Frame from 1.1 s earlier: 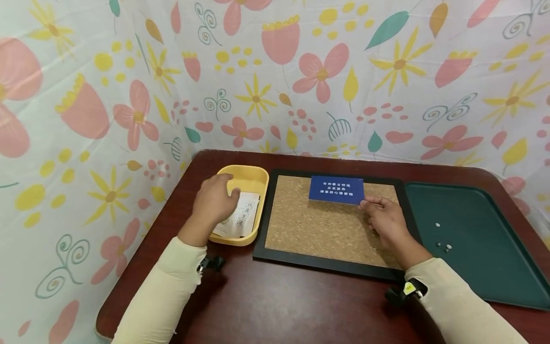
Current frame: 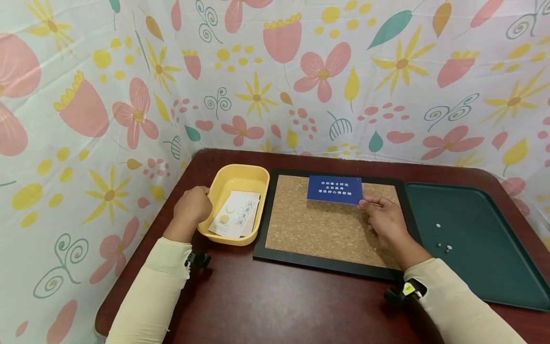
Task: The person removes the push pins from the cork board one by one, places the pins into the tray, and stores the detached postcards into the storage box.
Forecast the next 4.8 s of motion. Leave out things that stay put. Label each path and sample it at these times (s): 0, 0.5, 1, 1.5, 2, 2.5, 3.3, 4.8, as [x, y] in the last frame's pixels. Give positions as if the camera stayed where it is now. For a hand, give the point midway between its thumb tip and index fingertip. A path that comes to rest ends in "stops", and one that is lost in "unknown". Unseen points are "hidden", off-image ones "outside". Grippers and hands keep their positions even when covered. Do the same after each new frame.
blue postcard with white text: [334, 189] [327, 189] [318, 189] [309, 189] [298, 192] [287, 196] [273, 207] [234, 204]
right hand: [372, 199] [365, 197] [355, 198] [346, 198] [336, 199] [325, 200] [312, 206] [306, 207]

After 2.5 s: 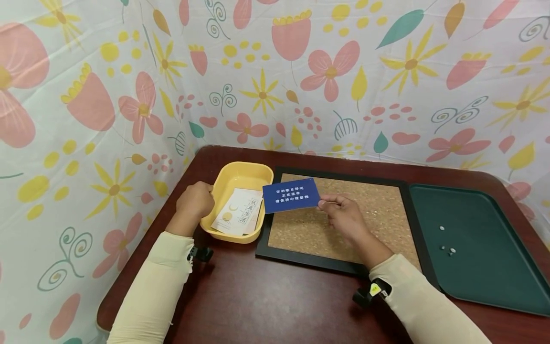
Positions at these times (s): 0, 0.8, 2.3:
blue postcard with white text: [291, 195] [276, 205] [238, 202]
right hand: [329, 200] [316, 206] [310, 207]

